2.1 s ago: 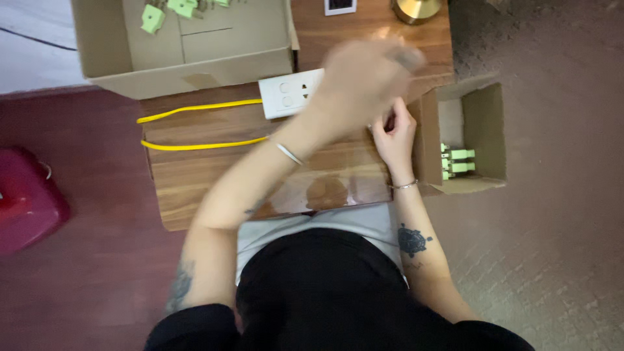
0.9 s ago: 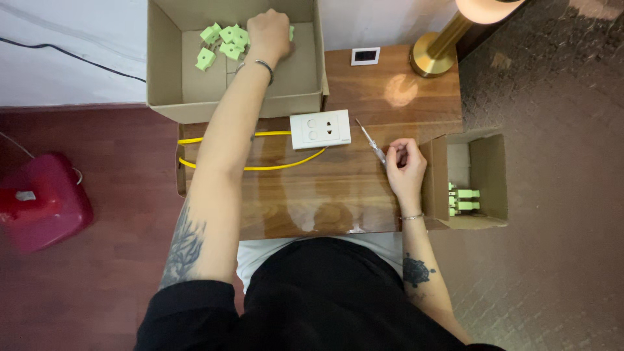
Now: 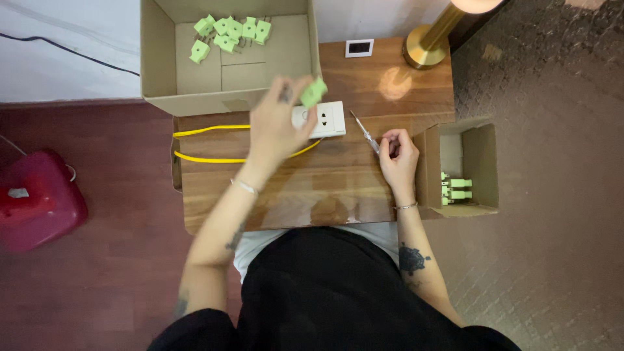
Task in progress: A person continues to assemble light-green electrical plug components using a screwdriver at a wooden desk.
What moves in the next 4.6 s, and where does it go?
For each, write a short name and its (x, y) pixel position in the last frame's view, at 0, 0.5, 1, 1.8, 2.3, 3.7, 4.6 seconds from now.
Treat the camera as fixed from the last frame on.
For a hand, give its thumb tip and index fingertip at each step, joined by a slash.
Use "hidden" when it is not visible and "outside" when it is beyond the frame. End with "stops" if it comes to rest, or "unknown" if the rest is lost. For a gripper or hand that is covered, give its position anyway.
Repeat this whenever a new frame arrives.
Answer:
light-green plug body: (313, 94) (330, 164) (333, 160) stops
clear-handled screwdriver: (368, 136) (368, 136) (368, 136) (368, 136) (367, 135) (358, 143) (346, 148)
left hand: (312, 109)/(311, 79) (328, 177)/(327, 158) (335, 169)/(331, 153) stops
right hand: (386, 140)/(386, 140) (384, 141)/(385, 139) (385, 141)/(385, 138) (377, 140)/(378, 136) (367, 142)/(377, 139) (340, 141)/(354, 140) (331, 148)/(341, 143)

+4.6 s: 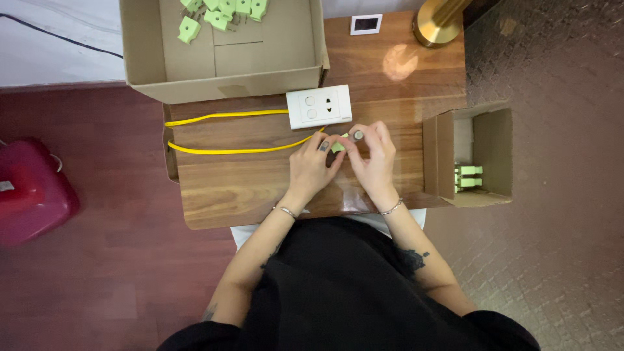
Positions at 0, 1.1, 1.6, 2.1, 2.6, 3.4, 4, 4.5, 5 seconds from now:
right hand: (340, 138)/(350, 133) (346, 138)/(354, 131) (355, 136)/(340, 123) (350, 136)/(347, 133) (354, 138)/(340, 138) (342, 144)/(350, 129) (345, 144)/(352, 114) (353, 133)/(341, 126) (340, 148)/(348, 125)

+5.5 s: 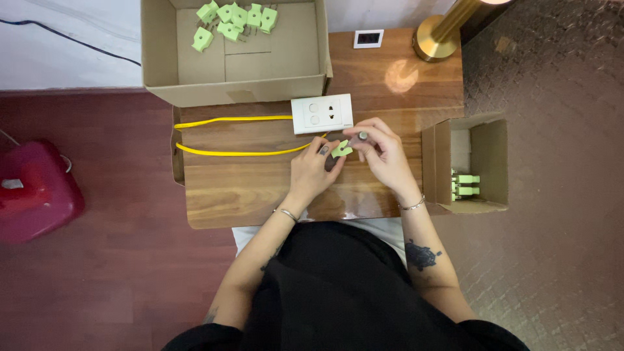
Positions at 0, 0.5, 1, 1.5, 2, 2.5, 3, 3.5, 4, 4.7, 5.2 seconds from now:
clear-handled screwdriver: (358, 138) (356, 142) (353, 138) (355, 143) (359, 143) (355, 141) (354, 145) (352, 139) (349, 142) (350, 142) (386, 132)
right hand: (353, 141)/(346, 133) (342, 148)/(351, 137) (354, 144)/(348, 126) (350, 147)/(349, 138) (341, 154)/(352, 133) (357, 140)/(344, 126) (341, 152)/(352, 139) (350, 145)/(344, 126) (346, 145)/(342, 136) (343, 146)/(347, 136) (382, 131)/(391, 129)

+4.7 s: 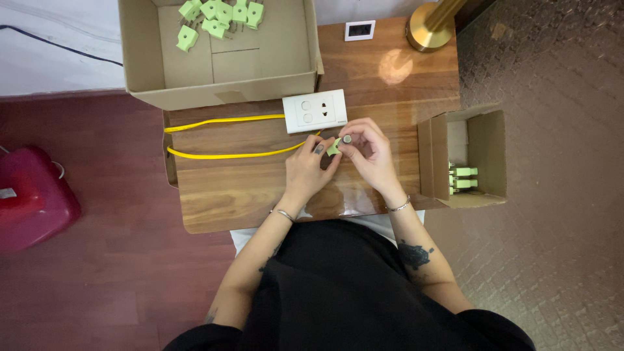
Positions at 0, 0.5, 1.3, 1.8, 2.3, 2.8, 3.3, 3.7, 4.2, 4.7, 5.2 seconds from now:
clear-handled screwdriver: (344, 140) (381, 128) (382, 110) stops
left hand: (338, 157)/(334, 143) (339, 156)/(334, 142) (339, 156)/(333, 142) (338, 156)/(332, 142) (335, 171)/(334, 154) stops
right hand: (338, 144)/(341, 134) (377, 127)/(386, 125) (382, 131)/(382, 128) (361, 143)/(357, 136) (363, 142)/(359, 136) (342, 164)/(342, 149) (342, 168)/(341, 150) (342, 168)/(341, 150) (342, 168)/(340, 150) (342, 168)/(340, 150) (351, 148)/(352, 132)

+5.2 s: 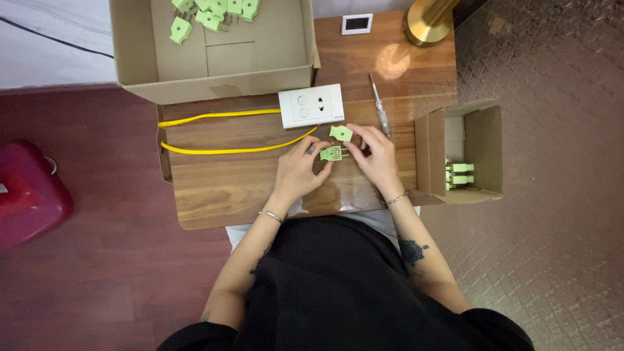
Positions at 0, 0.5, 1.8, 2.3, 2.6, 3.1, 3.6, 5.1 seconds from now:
right hand: (347, 143)/(348, 127) (348, 142)/(345, 140) (356, 138)/(354, 137) (348, 150)/(346, 148) (347, 148)/(346, 147) (348, 148)/(347, 148) (355, 142)/(354, 142) (345, 158)/(346, 155)

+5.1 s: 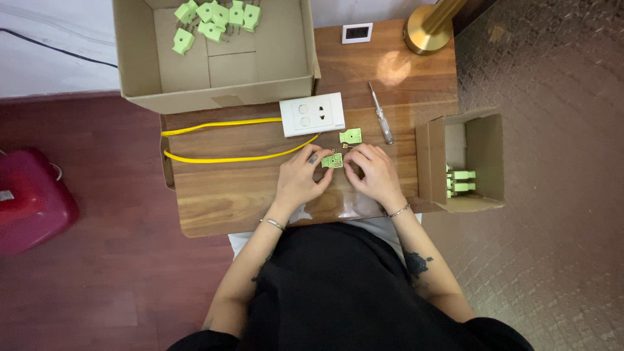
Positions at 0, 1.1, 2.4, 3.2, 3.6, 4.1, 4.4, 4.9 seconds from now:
left hand: (331, 172)/(332, 156) (331, 172)/(332, 156) (325, 170)/(327, 154) (314, 154)/(312, 153) (322, 169)/(321, 169) (311, 166)/(322, 166) (314, 166)/(320, 168) (317, 165)/(319, 163)
right hand: (346, 166)/(347, 163) (353, 155)/(353, 154) (338, 168)/(340, 156) stops

